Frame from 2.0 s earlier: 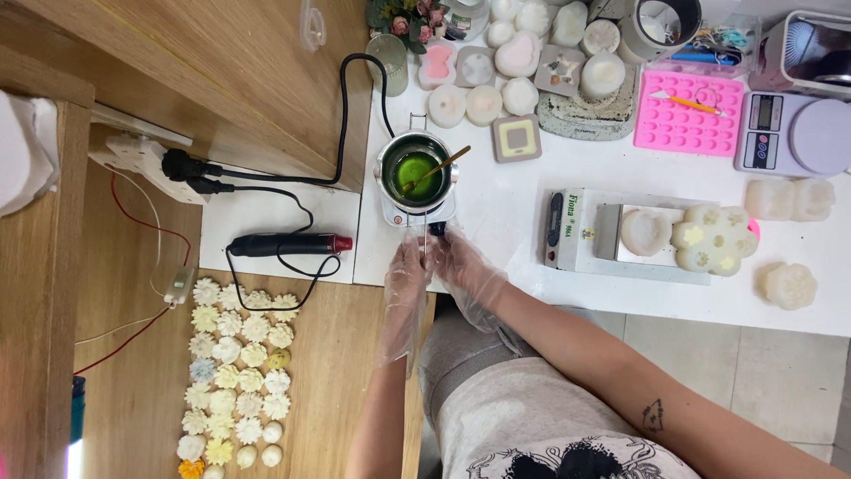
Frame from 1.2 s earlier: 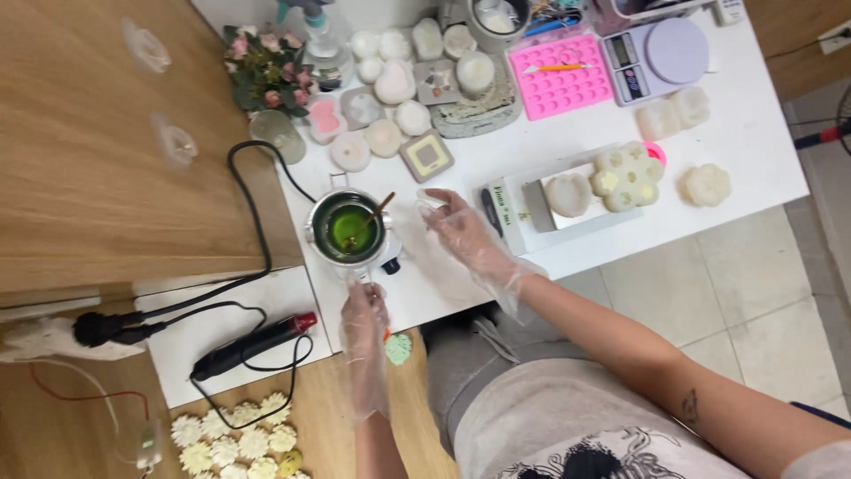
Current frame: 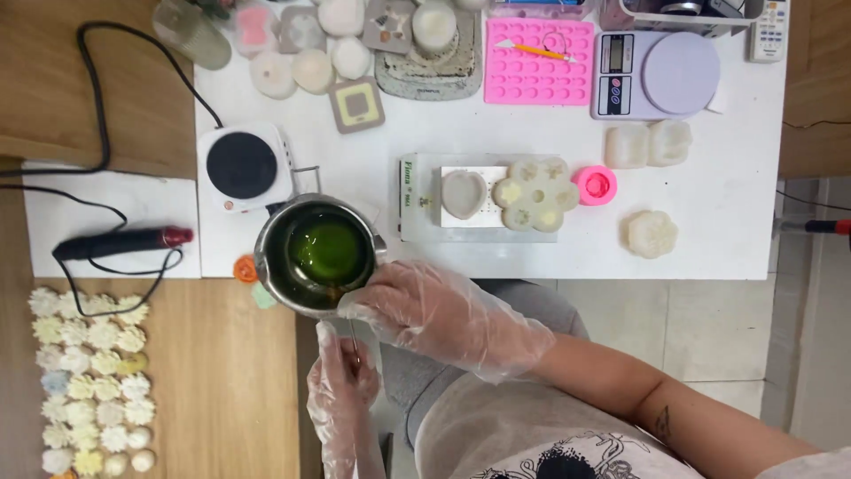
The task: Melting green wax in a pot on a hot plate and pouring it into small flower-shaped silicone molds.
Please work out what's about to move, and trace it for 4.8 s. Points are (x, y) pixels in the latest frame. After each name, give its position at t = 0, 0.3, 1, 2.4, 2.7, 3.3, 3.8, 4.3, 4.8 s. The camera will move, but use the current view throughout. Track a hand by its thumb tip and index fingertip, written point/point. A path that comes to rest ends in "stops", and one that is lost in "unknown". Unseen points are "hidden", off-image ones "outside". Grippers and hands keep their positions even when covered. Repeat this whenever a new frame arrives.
steel melting pot: (318, 255) (367, 305) (401, 252) (430, 199) (434, 199) stops
small gold spoon: (338, 293) (378, 305) (437, 215) (455, 149) (453, 150) (457, 151) stops
left hand: (323, 327)/(361, 356) (383, 371)/(427, 396) (438, 316)/(447, 350) (462, 275)/(461, 295) stops
right hand: (368, 309)/(352, 290) (437, 316)/(404, 298) (487, 198)/(475, 213) (516, 108)/(485, 128) (516, 107)/(484, 128) (522, 108)/(489, 129) (522, 112)/(488, 130) (525, 111)/(493, 130) (530, 113)/(496, 131)

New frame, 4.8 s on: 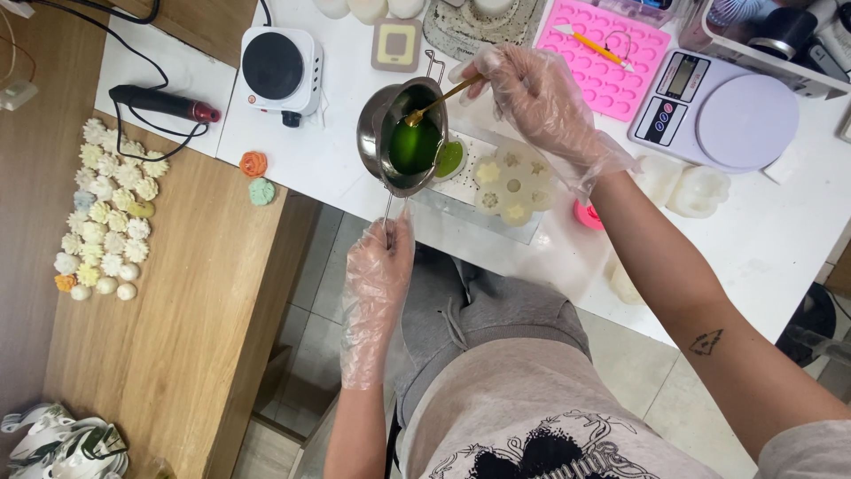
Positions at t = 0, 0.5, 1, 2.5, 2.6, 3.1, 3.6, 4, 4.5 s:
steel melting pot: (403, 136) (402, 132) (402, 131) (405, 130) (406, 130) (410, 130) (415, 131) (420, 133) (426, 133)
small gold spoon: (443, 98) (444, 96) (444, 95) (454, 97) (455, 97) (463, 99) (468, 101) (484, 104) (485, 102)
right hand: (482, 63)/(465, 81) (487, 60)/(467, 79) (491, 63)/(472, 79) (501, 67)/(480, 81) (503, 66)/(481, 80) (512, 71)/(486, 84) (516, 73)/(490, 88) (526, 82)/(502, 95) (513, 97)/(499, 93)

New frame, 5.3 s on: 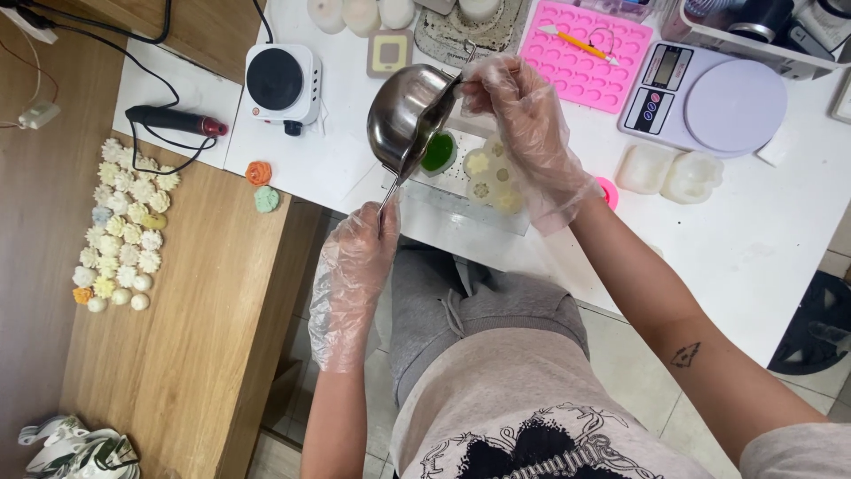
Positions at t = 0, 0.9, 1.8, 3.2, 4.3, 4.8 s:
small gold spoon: (460, 93) (475, 96) (470, 114) (450, 124) (471, 115) (472, 123)
right hand: (494, 75)/(478, 78) (511, 81)/(495, 88) (508, 82)/(491, 95) (489, 106)/(466, 115) (518, 84)/(500, 99) (513, 97)/(497, 109)

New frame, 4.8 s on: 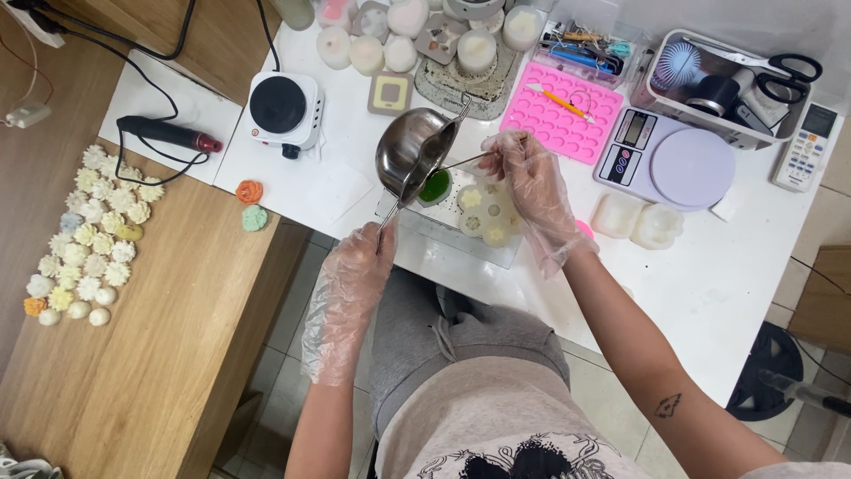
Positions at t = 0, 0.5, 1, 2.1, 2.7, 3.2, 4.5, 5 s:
steel melting pot: (415, 153) (419, 156) (416, 155) (357, 138) (278, 89) (264, 91) stops
small gold spoon: (468, 160) (472, 157) (472, 163) (462, 88) (280, 47) (249, 47) (288, 46) (293, 34)
mint green wax flower: (254, 218) (254, 218) (254, 218) (254, 218) (254, 218) (254, 218) (239, 233) (264, 91)
left hand: (388, 227)/(377, 246) (393, 227)/(381, 246) (392, 228)/(381, 246) (355, 198)/(358, 221) (283, 145)/(284, 168) (264, 142)/(273, 160) (199, 208)/(233, 214) (230, 85)/(207, 74)
right hand: (507, 140)/(491, 150) (519, 131)/(501, 143) (514, 136)/(498, 151) (513, 76)/(488, 80) (272, 24)/(288, 36) (234, 20)/(254, 37) (295, 19)/(295, 29) (301, 6)/(299, 20)

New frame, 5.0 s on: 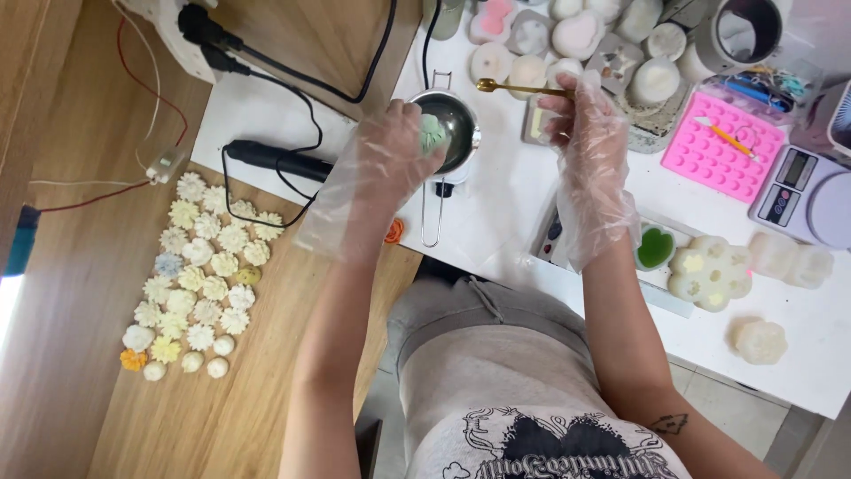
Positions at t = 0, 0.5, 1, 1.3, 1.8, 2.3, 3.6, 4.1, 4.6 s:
small gold spoon: (524, 89) (508, 109) (455, 118) (457, 138) stops
left hand: (441, 146)/(409, 130) (436, 147)/(417, 125) (389, 270)/(374, 257) (394, 238)/(396, 236) (371, 251)/(358, 244) (377, 252)/(362, 246) (512, 251)/(502, 225) (492, 220)/(481, 201) (520, 212)/(507, 208)
right hand: (588, 78)/(558, 84) (562, 96)/(536, 97) (473, 102)/(465, 104) (515, 147)/(513, 149) (445, 190)/(417, 202) (442, 184)/(426, 201) (580, 261)/(561, 266) (766, 316)/(731, 310) (792, 317)/(753, 312)

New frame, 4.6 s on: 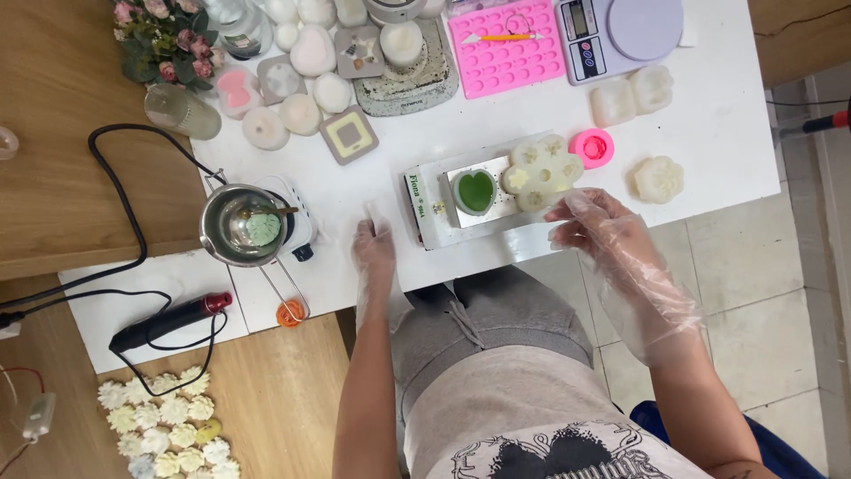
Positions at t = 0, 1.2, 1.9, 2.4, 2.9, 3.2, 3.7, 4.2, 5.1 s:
steel melting pot: (243, 225) (243, 225) (241, 233) (234, 236) (239, 232) (230, 234) (222, 239) (215, 240) (206, 244)
small gold spoon: (269, 212) (269, 212) (243, 225) (242, 229) (237, 232) (230, 230) (217, 235) (219, 234) (206, 241)
left hand: (382, 223)/(374, 226) (241, 330)/(232, 330) (291, 306)/(292, 288) (284, 304)/(297, 288) (294, 304)/(303, 287) (286, 303)/(299, 288) (282, 305)/(297, 290) (276, 304)/(295, 293) (285, 317)/(282, 294)
right hand: (574, 198)/(561, 205) (437, 180)/(430, 183) (226, 226)/(236, 220) (212, 234)/(222, 229) (209, 238)/(218, 233) (204, 236)/(218, 230) (196, 242)/(207, 235) (207, 244)/(211, 237) (198, 236)/(212, 234)

